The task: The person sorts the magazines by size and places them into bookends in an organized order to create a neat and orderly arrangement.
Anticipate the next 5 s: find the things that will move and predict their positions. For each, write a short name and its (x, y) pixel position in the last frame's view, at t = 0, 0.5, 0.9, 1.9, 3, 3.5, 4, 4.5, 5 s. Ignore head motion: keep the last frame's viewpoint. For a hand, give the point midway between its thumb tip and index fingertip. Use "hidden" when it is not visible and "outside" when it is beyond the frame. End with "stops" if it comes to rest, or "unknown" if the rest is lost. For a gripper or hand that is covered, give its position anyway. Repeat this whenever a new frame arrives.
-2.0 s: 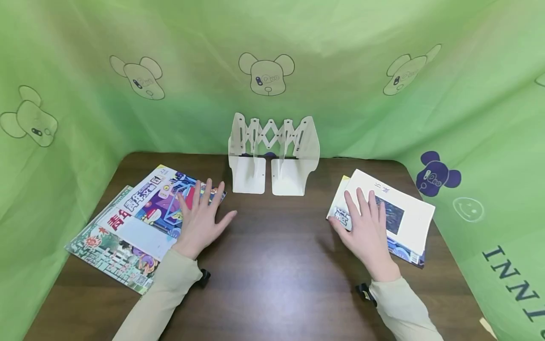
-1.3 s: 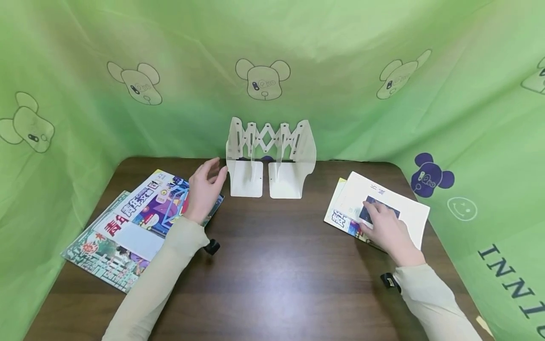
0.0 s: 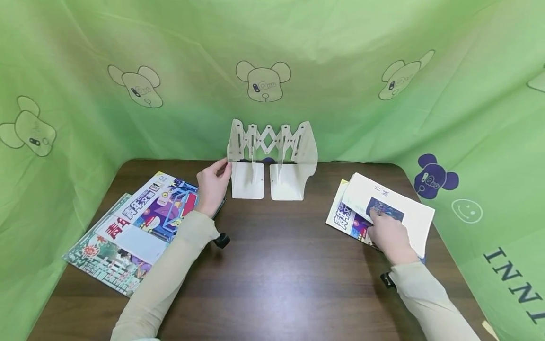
white book with dark cover picture: (387, 212) (391, 208) (392, 191) (368, 187) (320, 174) (306, 158) (293, 151) (290, 151) (286, 152)
right hand: (387, 219) (395, 211) (408, 208) (390, 213) (342, 199) (326, 179) (312, 170) (306, 175) (304, 174)

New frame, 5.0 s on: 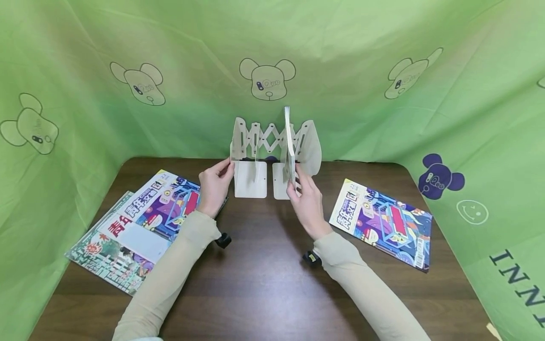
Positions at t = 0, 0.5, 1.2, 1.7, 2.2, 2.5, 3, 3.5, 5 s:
purple illustrated magazine: (382, 222) (382, 222) (382, 222) (382, 222) (382, 221) (385, 218) (390, 215) (390, 189) (321, 207)
right hand: (308, 173) (319, 184) (364, 219) (380, 235) (381, 232) (383, 228) (394, 218) (414, 210) (351, 235)

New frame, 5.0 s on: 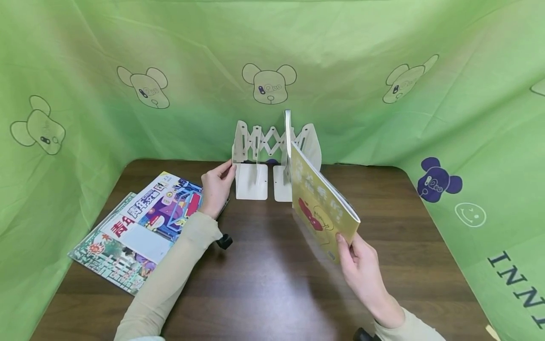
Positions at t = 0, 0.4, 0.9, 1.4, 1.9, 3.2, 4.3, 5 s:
purple illustrated magazine: (321, 206) (299, 203) (287, 182) (277, 156) (269, 147) (260, 151) stops
left hand: (248, 162) (249, 162) (249, 162) (248, 162) (249, 162) (249, 162) (255, 196) (258, 212)
right hand: (350, 235) (328, 225) (311, 203) (298, 179) (289, 166) (276, 175) (317, 195) (337, 154)

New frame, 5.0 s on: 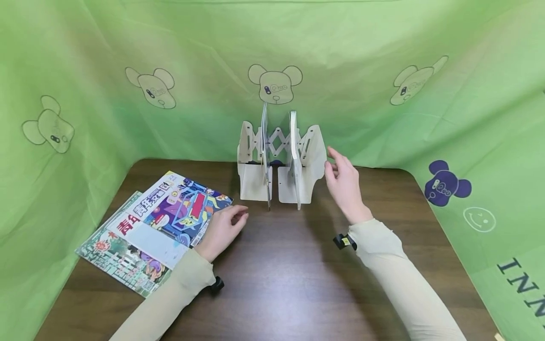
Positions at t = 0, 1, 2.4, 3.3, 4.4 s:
purple illustrated magazine: (181, 209) (182, 210) (177, 206) (173, 194) (182, 186)
left hand: (262, 212) (177, 201) (163, 194) (169, 180) (189, 181)

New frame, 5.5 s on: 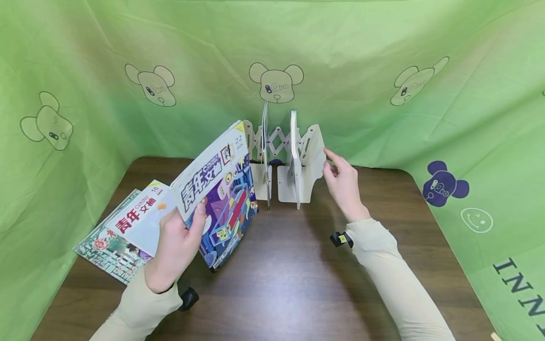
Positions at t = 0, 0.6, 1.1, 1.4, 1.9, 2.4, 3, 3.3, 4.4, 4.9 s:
purple illustrated magazine: (220, 194) (249, 195) (263, 183) (270, 170) (281, 151) (284, 146) (286, 146) (285, 147) (284, 149) (287, 152)
left hand: (219, 196) (251, 199) (269, 184) (276, 176) (289, 163) (294, 155) (297, 156) (296, 158) (295, 159) (298, 164)

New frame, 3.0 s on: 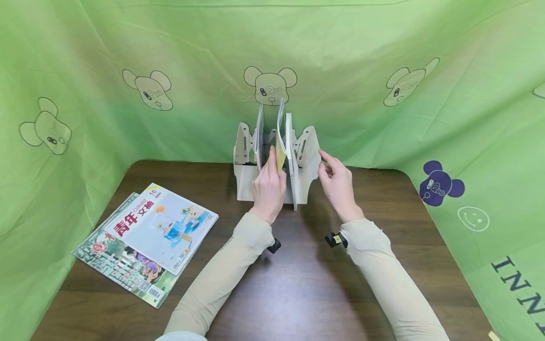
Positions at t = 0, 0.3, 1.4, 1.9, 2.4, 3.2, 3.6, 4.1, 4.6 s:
purple illustrated magazine: (281, 148) (280, 148) (280, 151) (283, 153) (272, 153) (263, 156) stops
left hand: (291, 157) (291, 159) (290, 160) (293, 165) (288, 177) (279, 176) (275, 181) (239, 189) (193, 203)

